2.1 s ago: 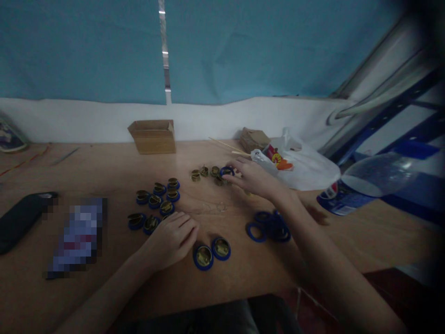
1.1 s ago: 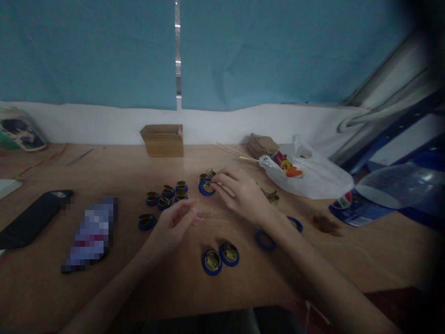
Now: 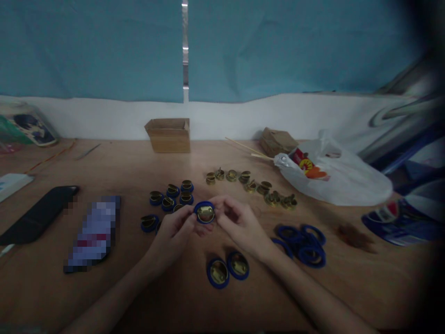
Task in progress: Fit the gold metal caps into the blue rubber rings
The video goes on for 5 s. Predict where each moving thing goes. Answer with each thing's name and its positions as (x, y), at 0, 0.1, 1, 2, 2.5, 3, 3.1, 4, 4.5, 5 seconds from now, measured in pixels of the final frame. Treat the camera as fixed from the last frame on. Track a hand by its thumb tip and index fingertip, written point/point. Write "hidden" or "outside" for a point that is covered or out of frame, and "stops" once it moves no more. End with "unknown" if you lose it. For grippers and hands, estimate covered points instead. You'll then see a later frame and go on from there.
blue rubber ring: (204, 212) (204, 214) (202, 210) (173, 195) (173, 197) (180, 200) (181, 201) (205, 222) (206, 224) (203, 220)
gold metal cap: (205, 213) (204, 214) (202, 211) (172, 193) (172, 196) (179, 198) (180, 201) (207, 222) (208, 224) (205, 219)
left hand: (200, 213)/(209, 217) (201, 213)/(210, 217) (196, 206)/(204, 205) (180, 197)/(175, 186) (182, 201)/(178, 189) (187, 207)/(180, 191) (189, 210)/(180, 190) (205, 230)/(205, 208) (206, 233)/(208, 207) (202, 234)/(204, 225)
right hand: (212, 211)/(207, 209) (212, 211)/(208, 209) (210, 215)/(204, 202) (169, 252)/(168, 242) (163, 255)/(168, 243) (165, 261)/(165, 255) (168, 270)/(173, 267) (221, 217)/(221, 221) (214, 217)/(215, 221) (207, 233)/(211, 237)

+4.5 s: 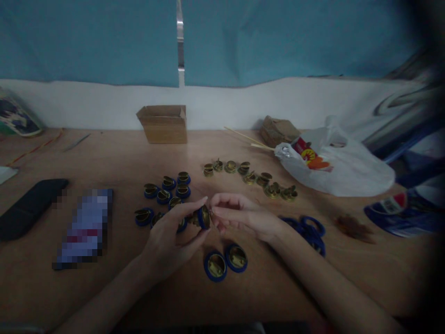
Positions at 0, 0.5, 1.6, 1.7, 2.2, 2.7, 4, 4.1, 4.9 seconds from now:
gold metal cap: (209, 170) (209, 170) (209, 170) (209, 170) (209, 170) (209, 170) (209, 170) (209, 170) (200, 211)
left hand: (204, 227)/(205, 200) (199, 229)/(201, 219) (196, 233)/(196, 233) (195, 234)/(196, 234) (199, 237)/(192, 227) (206, 228)/(195, 210) (191, 218)/(188, 215) (189, 212)/(186, 209) (205, 225)/(206, 208)
right hand: (212, 211)/(213, 214) (204, 227)/(208, 231) (208, 230)/(202, 239) (209, 231)/(202, 241) (207, 224)/(211, 216) (214, 200)/(219, 208) (230, 180)/(227, 179) (221, 174)/(218, 171) (209, 208)/(209, 213)

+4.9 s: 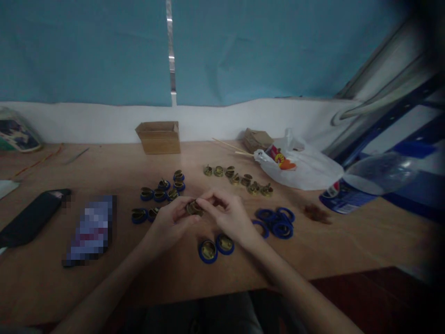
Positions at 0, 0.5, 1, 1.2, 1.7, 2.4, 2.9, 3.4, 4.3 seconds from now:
gold metal cap: (194, 208) (201, 207) (202, 212) (197, 208) (196, 202) (196, 204) (197, 207) (199, 203) (183, 193)
blue rubber ring: hidden (283, 230) (242, 204) (205, 203) (196, 202) (196, 202) (197, 206) (199, 202) (187, 198)
left hand: (198, 215)/(198, 202) (202, 218)/(200, 206) (203, 225)/(203, 207) (200, 220)/(196, 197) (199, 211)/(194, 200) (190, 201)/(197, 194) (192, 202)/(200, 198) (196, 206)/(200, 194) (187, 194)/(192, 198)
right hand: (200, 199)/(200, 204) (285, 230)/(288, 225) (246, 201)/(247, 199) (205, 195)/(207, 199) (199, 203)/(196, 196) (205, 204)/(197, 191) (205, 204)/(197, 196) (207, 199)/(202, 189) (223, 189)/(223, 190)

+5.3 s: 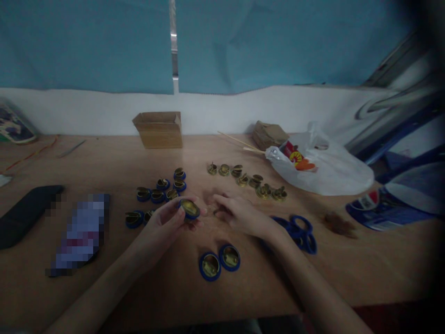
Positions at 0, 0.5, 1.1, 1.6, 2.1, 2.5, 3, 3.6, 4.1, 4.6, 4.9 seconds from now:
gold metal cap: (189, 208) (188, 207) (189, 208) (192, 212) (198, 217) (198, 217) (196, 219) (194, 216) (193, 217) (189, 218) (190, 214)
blue rubber ring: (190, 210) (189, 209) (189, 210) (192, 213) (196, 217) (196, 217) (195, 219) (194, 214) (196, 214) (191, 213) (191, 211)
left hand: (186, 206)/(195, 199) (187, 204)/(194, 199) (188, 206)/(194, 199) (197, 222)/(193, 197) (201, 231)/(198, 206) (201, 230)/(201, 204) (202, 230)/(199, 206) (188, 218)/(199, 200) (187, 219)/(197, 210) (190, 217)/(191, 207) (193, 220)/(190, 204)
right hand: (221, 212)/(213, 211) (220, 213)/(212, 208) (218, 214)/(213, 218) (215, 199)/(215, 205) (209, 203)/(212, 214) (205, 207)/(207, 211) (200, 219)/(205, 220) (199, 225)/(195, 220) (201, 224)/(193, 225) (201, 226)/(190, 217) (197, 224)/(195, 209)

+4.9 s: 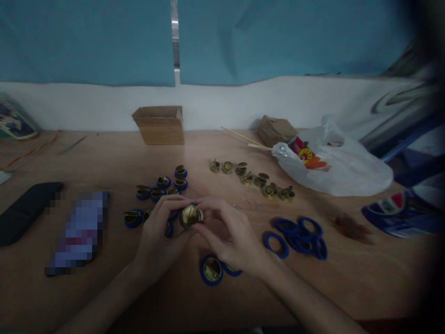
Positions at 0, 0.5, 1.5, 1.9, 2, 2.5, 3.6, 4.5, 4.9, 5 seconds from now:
gold metal cap: (191, 216) (195, 219) (192, 221) (191, 222) (191, 222) (191, 223) (197, 220) (198, 208) stops
blue rubber ring: (191, 212) (195, 217) (192, 222) (194, 230) (194, 230) (193, 224) (199, 220) (198, 206) stops
left hand: (193, 221)/(190, 205) (198, 225)/(196, 209) (186, 224)/(201, 211) (181, 231)/(204, 225) (177, 233)/(202, 228) (180, 238)/(204, 232) (196, 224)/(206, 216) (194, 219)/(194, 197) (190, 217)/(195, 197) (190, 218)/(195, 198)
right hand: (197, 227)/(195, 211) (190, 220)/(201, 208) (201, 215)/(204, 203) (211, 203)/(212, 200) (209, 205)/(210, 203) (208, 211)/(207, 210) (208, 214)/(206, 213) (206, 211)/(200, 211) (206, 206)/(200, 207) (207, 206)/(200, 206)

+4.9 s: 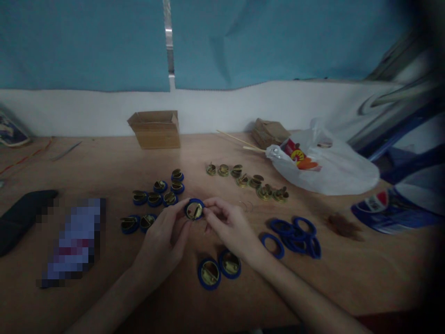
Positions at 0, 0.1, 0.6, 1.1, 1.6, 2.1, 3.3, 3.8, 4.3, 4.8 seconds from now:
gold metal cap: (195, 211) (195, 211) (199, 214) (197, 217) (197, 218) (197, 220) (192, 224) (187, 229) hidden hidden
blue rubber ring: (195, 210) (195, 210) (197, 214) (195, 215) (195, 217) (195, 220) (196, 224) (189, 230) (184, 232) hidden
left hand: (187, 221)/(191, 201) (187, 222)/(192, 202) (186, 222)/(194, 204) (185, 222)/(193, 207) (185, 221)/(191, 208) (185, 222)/(192, 210) (189, 227)/(197, 220) (184, 227)/(195, 222) (173, 226)/(190, 220) (182, 235)/(197, 231)
right hand: (203, 210)/(196, 210) (203, 209)/(197, 210) (206, 210)/(197, 211) (202, 211)/(196, 214) (202, 212)/(196, 214) (202, 212)/(195, 216) (202, 220)/(202, 227) (200, 226)/(197, 235) (220, 202)/(216, 210) (280, 219)/(280, 210)

